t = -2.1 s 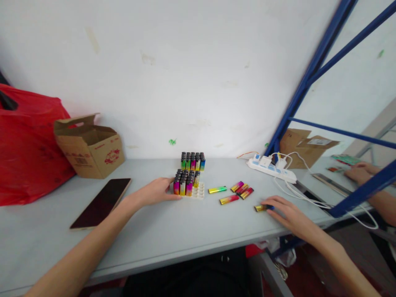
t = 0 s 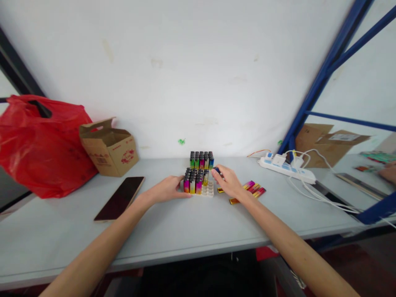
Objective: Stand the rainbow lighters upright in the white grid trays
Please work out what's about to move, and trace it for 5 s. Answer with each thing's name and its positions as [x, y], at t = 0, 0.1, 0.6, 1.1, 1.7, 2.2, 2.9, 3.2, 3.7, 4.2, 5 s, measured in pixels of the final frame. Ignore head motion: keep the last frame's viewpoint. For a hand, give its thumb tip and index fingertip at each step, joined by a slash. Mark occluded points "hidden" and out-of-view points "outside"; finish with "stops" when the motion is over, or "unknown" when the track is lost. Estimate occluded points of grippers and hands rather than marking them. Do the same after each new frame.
blue-gold gradient lighter: [217, 172] [214, 176] [208, 179] [206, 179] [206, 179] [206, 179] [206, 179] [206, 179] [206, 179] [206, 179] hidden
purple-gold gradient lighter: [249, 186] [249, 186] [249, 186] [249, 186] [244, 187] [237, 179] [225, 167] [223, 171] [222, 174] [217, 172] [206, 184]
right hand: [212, 171]/[216, 178] [211, 172]/[217, 179] [207, 179]/[213, 184] [206, 182]/[214, 188] [252, 189]/[245, 181] [239, 181]/[239, 179] [216, 162]/[221, 171] [215, 168]/[223, 177] [214, 172]/[223, 180] [212, 171]/[214, 176] [205, 182]/[211, 185]

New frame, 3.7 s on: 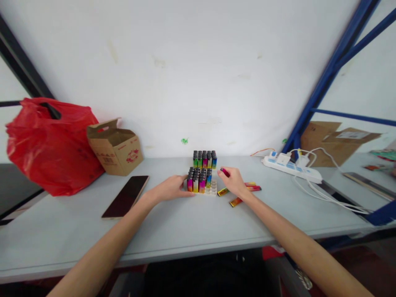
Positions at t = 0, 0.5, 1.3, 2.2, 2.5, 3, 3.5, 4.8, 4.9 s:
purple-gold gradient lighter: [225, 172] [220, 171] [209, 183] stops
red-gold gradient lighter: [255, 189] [255, 189] [255, 189] [255, 189] [255, 189] [249, 188] [252, 176] [222, 172] [221, 171]
right hand: [217, 171]/[226, 178] [215, 170]/[217, 175] [208, 181]/[214, 183] [227, 167]/[227, 171] [246, 175]/[243, 174] [257, 193]/[255, 189] [255, 173]/[252, 171] [221, 164]/[217, 170] [217, 171]/[217, 172]

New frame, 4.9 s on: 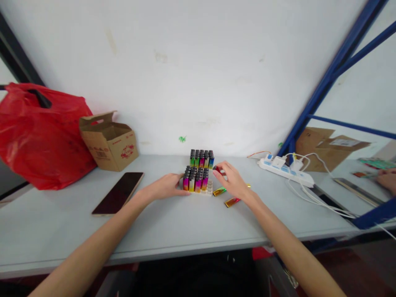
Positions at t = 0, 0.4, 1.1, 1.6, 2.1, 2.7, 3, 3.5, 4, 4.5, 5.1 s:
red-gold gradient lighter: [218, 171] [206, 185] stops
red-gold gradient lighter: [248, 186] [248, 186] [241, 183] [236, 173] [229, 164] [222, 168] [223, 171] [213, 174] stops
green-gold gradient lighter: [220, 191] [220, 191] [220, 191] [220, 191] [220, 191] [220, 191] [220, 191] [220, 191] [220, 191] [220, 191] [228, 172]
right hand: [214, 170]/[214, 172] [205, 184]/[208, 185] [242, 185]/[240, 182] [237, 179]/[240, 176] [223, 163]/[224, 162] [214, 164]/[217, 174] [216, 167]/[222, 178] [212, 169]/[215, 177] [210, 175]/[213, 179] [226, 187]/[222, 179] [227, 166]/[225, 165]

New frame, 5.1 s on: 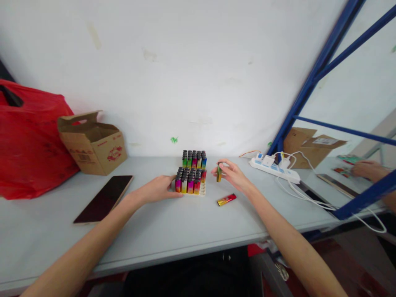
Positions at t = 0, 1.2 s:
green-gold gradient lighter: [219, 172] [209, 184]
right hand: [219, 166]/[217, 166] [207, 175]/[213, 182]

